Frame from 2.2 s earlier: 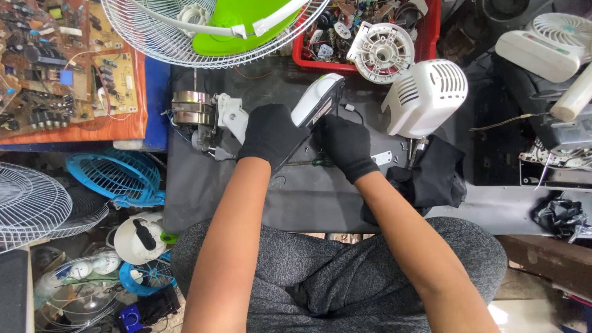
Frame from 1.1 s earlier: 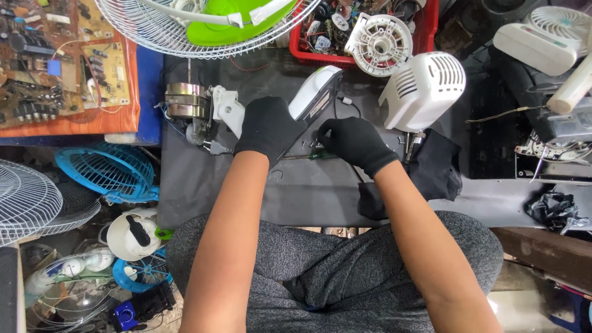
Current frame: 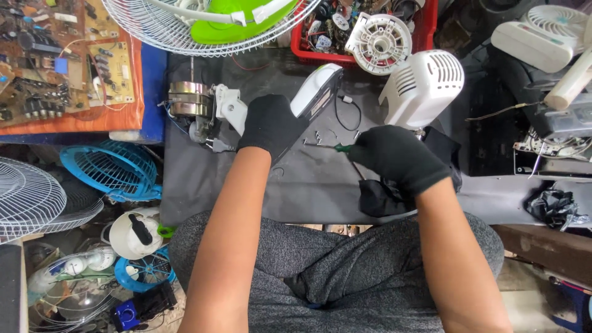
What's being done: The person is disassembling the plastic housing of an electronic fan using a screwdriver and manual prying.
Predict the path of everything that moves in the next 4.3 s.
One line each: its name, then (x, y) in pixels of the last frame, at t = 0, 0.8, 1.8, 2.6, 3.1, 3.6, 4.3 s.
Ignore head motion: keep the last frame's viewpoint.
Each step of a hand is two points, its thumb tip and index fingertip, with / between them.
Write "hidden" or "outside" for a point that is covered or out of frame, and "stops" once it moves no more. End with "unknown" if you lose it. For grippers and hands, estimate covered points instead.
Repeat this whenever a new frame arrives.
green-handled screwdriver: (340, 148) (365, 117) (363, 110) (361, 111) (365, 124) stops
white plastic fan housing: (300, 100) (300, 98) (300, 100) (299, 102) (299, 111) stops
black plastic cover plate with label: (304, 122) (303, 124) (302, 126) (301, 128) (300, 137) stops
left hand: (300, 115)/(284, 108) (299, 115)/(285, 111) (296, 117)/(285, 115) (296, 118)/(285, 116) (298, 128)/(286, 124) stops
right hand: (350, 151)/(362, 153) (370, 118)/(373, 129) (368, 111)/(372, 123) (367, 111)/(369, 115) (368, 120)/(369, 129) (379, 114)/(367, 129) (376, 119)/(373, 129)

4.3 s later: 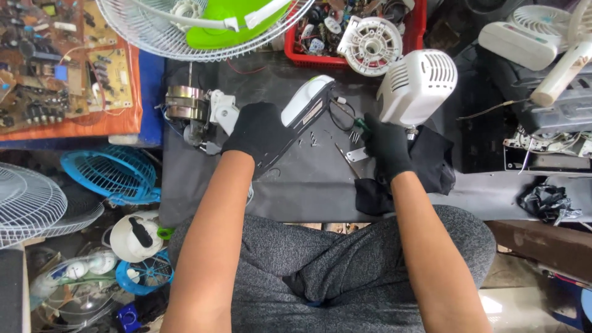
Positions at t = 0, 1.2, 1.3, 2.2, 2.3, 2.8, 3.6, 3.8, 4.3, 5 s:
white plastic fan housing: (290, 112) (295, 102) (296, 102) (300, 95) stops
black plastic cover plate with label: (293, 136) (297, 128) (299, 128) (310, 111) stops
left hand: (288, 127)/(276, 125) (300, 124)/(285, 114) (303, 121)/(283, 112) (308, 103)/(288, 105) (310, 103)/(288, 105) (312, 103)/(289, 105) (307, 106)/(290, 103) stops
right hand: (367, 117)/(365, 128) (369, 110)/(366, 123) (366, 115)/(365, 126) (359, 113)/(361, 123) (357, 112)/(362, 118) (358, 113)/(365, 117) (371, 103)/(362, 118) (357, 116)/(364, 111) (358, 117)/(360, 111) (360, 112)/(367, 110)

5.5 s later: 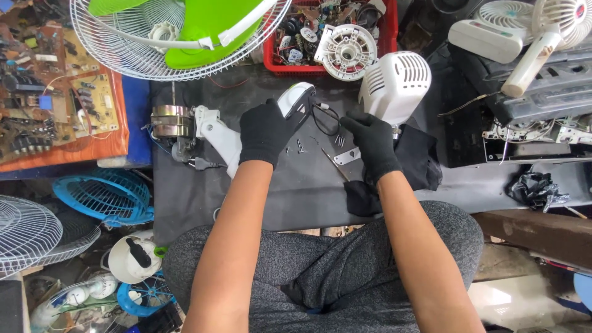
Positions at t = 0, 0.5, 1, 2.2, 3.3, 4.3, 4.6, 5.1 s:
right hand: (345, 116)/(351, 116) (338, 119)/(343, 119) (339, 120)/(345, 116) (347, 120)/(344, 131) (340, 127)/(339, 119) (352, 119)/(355, 115) (356, 116)/(354, 121) (354, 118)/(358, 114)

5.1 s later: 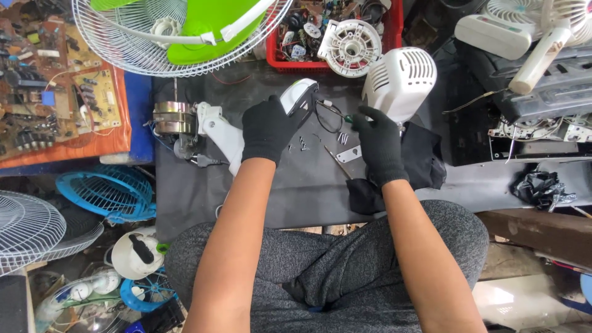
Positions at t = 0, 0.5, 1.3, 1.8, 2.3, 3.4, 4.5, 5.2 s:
green-handled screwdriver: (348, 118) (348, 117) (351, 115) (344, 120) (340, 126) (325, 144) hidden (330, 138)
right hand: (357, 115)/(361, 111) (357, 113)/(360, 110) (352, 122)/(355, 111) (352, 114)/(350, 123) (348, 121)/(347, 125) (318, 106)/(321, 97) (319, 105)/(322, 106) (334, 145)/(350, 146)

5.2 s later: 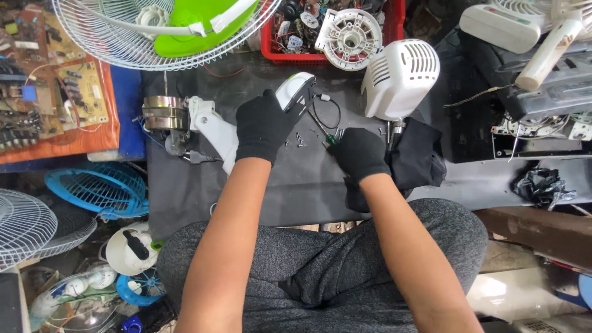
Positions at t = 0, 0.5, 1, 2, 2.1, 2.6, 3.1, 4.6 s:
green-handled screwdriver: (328, 137) (351, 121) (349, 115) (346, 119) (348, 117) (348, 115) (347, 117) (323, 139)
right hand: (331, 144)/(348, 146) (356, 123)/(363, 127) (357, 111)/(358, 123) (353, 117)/(357, 124) (348, 119)/(357, 120) (356, 113)/(363, 113) (351, 116)/(359, 112) (337, 145)/(339, 139)

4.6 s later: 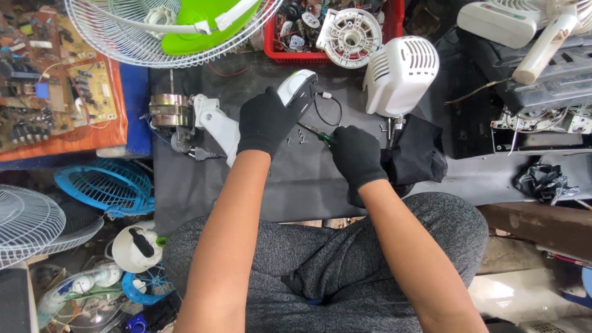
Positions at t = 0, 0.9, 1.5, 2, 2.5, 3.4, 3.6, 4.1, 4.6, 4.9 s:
white plastic fan housing: (285, 92) (256, 124) (259, 122) (263, 119) (264, 117) (259, 125) (256, 129) (267, 135) stops
black plastic cover plate with label: (297, 106) (274, 140) (276, 139) (276, 138) (278, 138) (285, 140) (289, 139) (286, 140) (265, 142) (261, 136)
left hand: (299, 97)/(276, 101) (247, 142)/(250, 127) (248, 142)/(251, 130) (250, 139)/(253, 127) (252, 138)/(255, 127) (251, 137)/(252, 126) (237, 129)/(246, 123) (213, 181)/(209, 152) (214, 164)/(210, 163) (208, 162)/(205, 160)
right hand: (336, 142)/(338, 137) (310, 97)/(314, 90) (309, 94)/(319, 85) (306, 92)/(320, 81) (308, 95)/(320, 80) (323, 94)/(323, 91) (330, 95)/(329, 94) (349, 94)/(345, 96) (327, 121)/(328, 115) (329, 143)/(329, 139)

